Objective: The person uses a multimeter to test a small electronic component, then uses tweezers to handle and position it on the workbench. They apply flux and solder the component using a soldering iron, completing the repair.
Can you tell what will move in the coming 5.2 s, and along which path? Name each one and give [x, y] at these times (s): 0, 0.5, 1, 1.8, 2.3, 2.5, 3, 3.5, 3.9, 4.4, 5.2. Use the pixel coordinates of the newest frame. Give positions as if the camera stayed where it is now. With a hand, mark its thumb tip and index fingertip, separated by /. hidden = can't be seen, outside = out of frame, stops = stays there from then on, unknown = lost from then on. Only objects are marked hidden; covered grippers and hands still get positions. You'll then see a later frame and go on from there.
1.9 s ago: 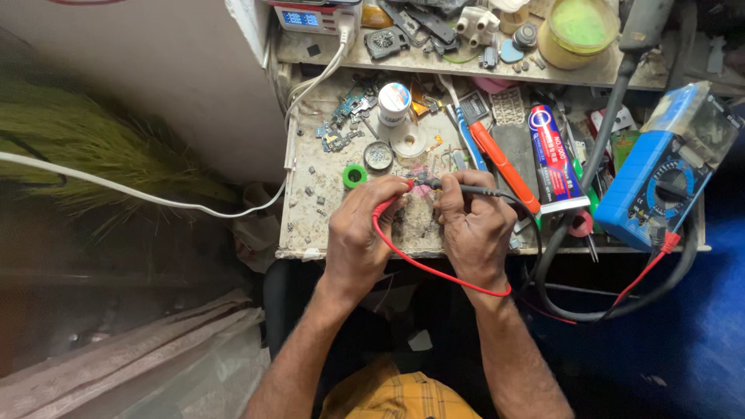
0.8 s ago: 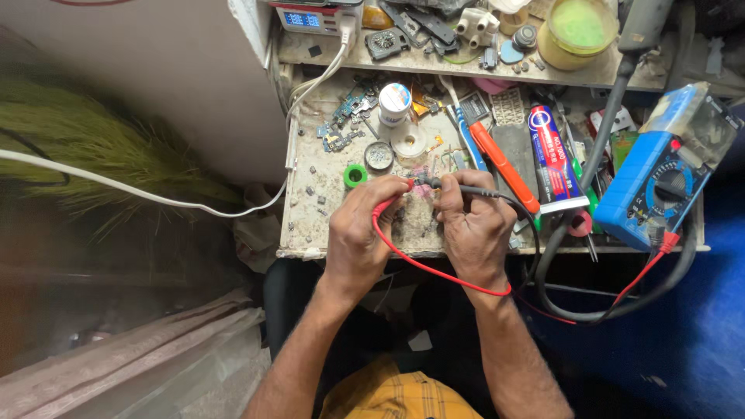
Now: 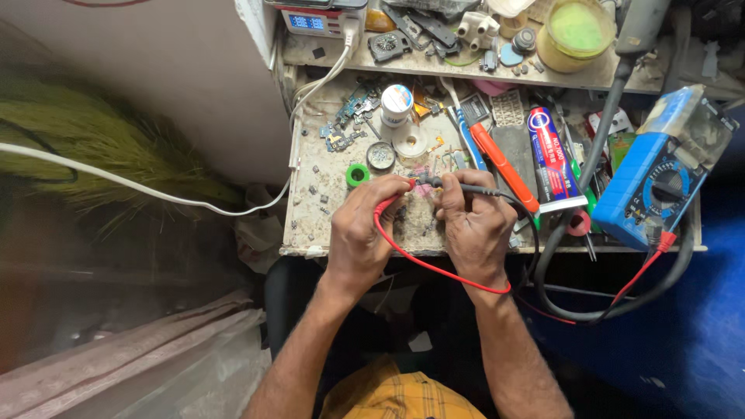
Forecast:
blue digital multimeter: [661, 170] [661, 170] [661, 170] [661, 170] [686, 153] outside [466, 332] [455, 327] [460, 323] [460, 311] [581, 377]
red test probe with lead: [388, 201] [391, 204] [435, 323] [452, 354] [448, 370] [448, 377] hidden hidden hidden hidden hidden
black test probe with lead: [461, 186] [469, 189] [478, 326] [463, 344] [461, 358] [464, 364] hidden hidden hidden hidden hidden
left hand: [397, 201]/[403, 183] [401, 205]/[405, 187] [431, 331]/[431, 315] [456, 373]/[449, 364] [446, 375]/[454, 366] [449, 378]/[465, 366] [459, 339]/[467, 330] [451, 339]/[458, 342] [454, 338]/[456, 331] [460, 337]/[458, 330] outside/[583, 387]
right hand: [446, 177]/[449, 181] [456, 180]/[459, 182] [457, 325]/[447, 306] [623, 353]/[620, 357] [614, 197]/[730, 175] [671, 252]/outside [461, 404]/[495, 350] [473, 371]/[469, 354] [473, 357]/[480, 352] [476, 343]/[484, 344] [585, 409]/[590, 370]

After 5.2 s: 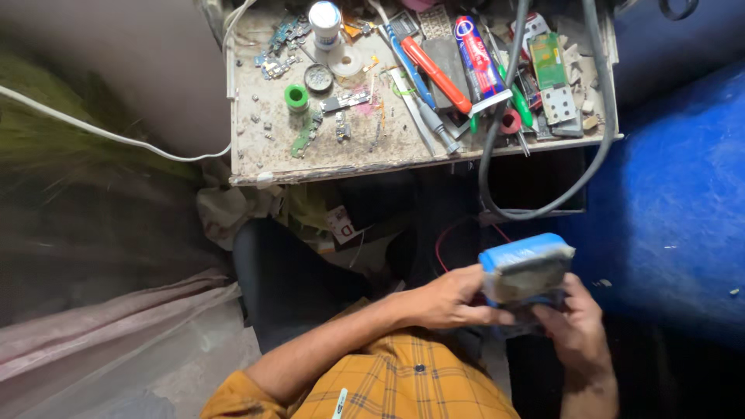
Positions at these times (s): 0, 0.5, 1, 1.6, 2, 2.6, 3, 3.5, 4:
blue digital multimeter: [524, 277] [629, 294] [727, 281] [648, 257] [548, 270] [506, 249] [499, 315] [494, 275] [482, 302]
left hand: [504, 322]/[522, 278] [573, 310]/[579, 271] [516, 265]/[542, 240] [574, 293]/[578, 253] [487, 301]/[505, 248] [465, 275]/[469, 236] [463, 298]/[482, 283] [474, 279]/[476, 257] [489, 277]/[490, 277]
right hand: [533, 307]/[534, 274] [635, 317]/[649, 307] outside [622, 325]/[592, 271] [583, 376]/[577, 366] [495, 341]/[486, 335] [535, 286]/[528, 286] [511, 343]/[509, 330] [513, 312]/[497, 295]

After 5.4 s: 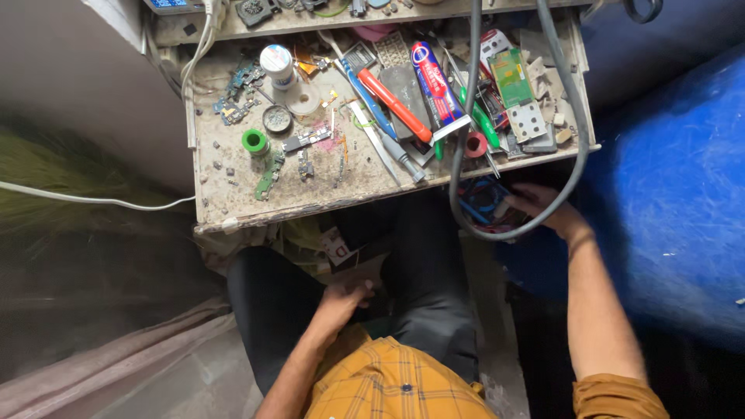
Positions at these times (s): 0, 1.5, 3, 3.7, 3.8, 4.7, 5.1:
blue digital multimeter: [489, 204] hidden [421, 217] stops
small dark circuit board: [307, 139] [307, 139] [307, 139] [310, 140] [311, 140] [338, 178] [327, 189]
left hand: [368, 284]/[371, 282] [321, 296]/[322, 278] [229, 186]/[211, 192] [277, 172]/[275, 160] [273, 162]/[275, 163] [305, 194]/[321, 203] [307, 212]/[307, 196]
right hand: [508, 201]/[513, 187] [383, 192]/[395, 191] [384, 220]/[384, 210] [403, 187]/[408, 177] [403, 190]/[408, 179] [342, 179]/[338, 170] [334, 200]/[322, 174]

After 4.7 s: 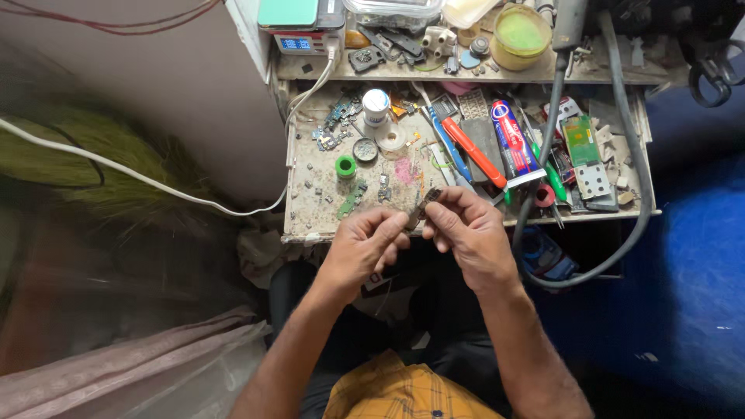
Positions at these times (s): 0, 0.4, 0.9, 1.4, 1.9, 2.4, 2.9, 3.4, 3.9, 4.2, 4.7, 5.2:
small dark circuit board: [420, 207] [407, 215] [401, 222] [404, 227] [404, 230] [402, 232] [404, 236] [386, 228] [393, 226] [393, 227] [385, 225] [384, 225]
left hand: [399, 217]/[409, 228] [396, 234]/[394, 219] [393, 247]/[394, 218] [392, 249]/[390, 231] [400, 259]/[395, 224] [393, 253]/[398, 229] [400, 257]/[401, 233] [381, 244]/[384, 242] [388, 241]/[392, 240] [388, 240]/[390, 240] [383, 239]/[383, 238] [382, 239]/[381, 235]
right hand: [435, 208]/[429, 200] [425, 227]/[414, 202] [415, 218]/[409, 191] [420, 222]/[419, 206] [416, 227]/[409, 200] [417, 225]/[405, 203] [416, 223]/[406, 208] [486, 201]/[481, 188] [468, 210]/[482, 201] [466, 212]/[480, 203] [474, 209]/[484, 205] [475, 199]/[483, 184]

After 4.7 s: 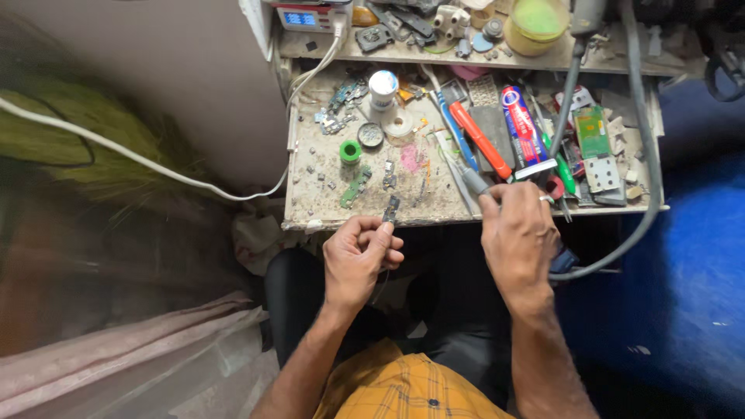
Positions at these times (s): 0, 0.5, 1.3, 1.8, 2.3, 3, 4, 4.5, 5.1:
small dark circuit board: [390, 213] [389, 213] [390, 214] [388, 215] [388, 215] [388, 218] [389, 229] stops
metal tweezers: [456, 175] [456, 175] [449, 177] [470, 188] [452, 175] [493, 112] [420, 225] [409, 221] [412, 220]
left hand: [387, 228]/[387, 227] [386, 228]/[385, 224] [386, 229]/[386, 224] [386, 231]/[386, 225] [386, 230]/[386, 224] [385, 231]/[387, 226] [389, 244]/[389, 239] stops
right hand: [483, 199]/[494, 194] [486, 189]/[495, 173] [469, 188]/[474, 181] [472, 196]/[459, 182] [486, 177]/[481, 161] [524, 153]/[524, 115] [410, 236]/[413, 227] stops

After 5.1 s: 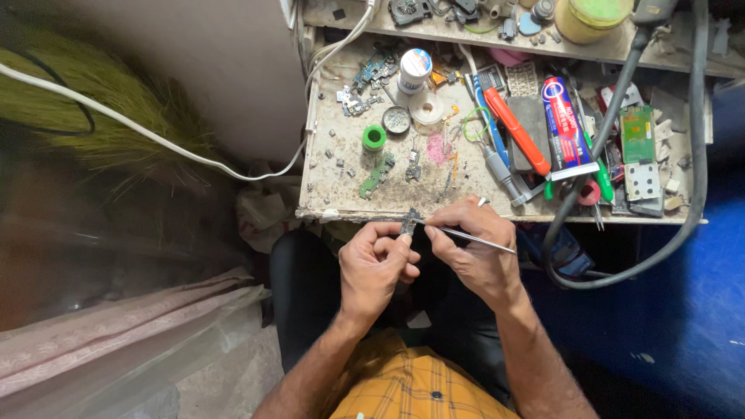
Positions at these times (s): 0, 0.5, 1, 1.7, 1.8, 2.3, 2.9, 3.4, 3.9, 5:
small dark circuit board: [409, 223] [409, 223] [409, 224] [410, 209] [392, 174] outside outside stops
metal tweezers: [467, 236] [467, 236] [468, 237] [495, 225] [505, 222] [513, 237] [504, 237] [496, 234] stops
left hand: [407, 239]/[405, 232] [406, 238]/[404, 231] [407, 239]/[405, 232] [399, 224]/[403, 209] [381, 189]/[380, 163] outside outside [514, 348]/[564, 345] [487, 377]/[561, 378] [381, 89]/[362, 77]
right hand: [430, 230]/[433, 222] [430, 229]/[431, 224] [431, 230]/[432, 222] [456, 220]/[459, 209] [468, 217]/[469, 204] [472, 224]/[475, 211] [463, 222]/[469, 208] [456, 219]/[461, 205] stops

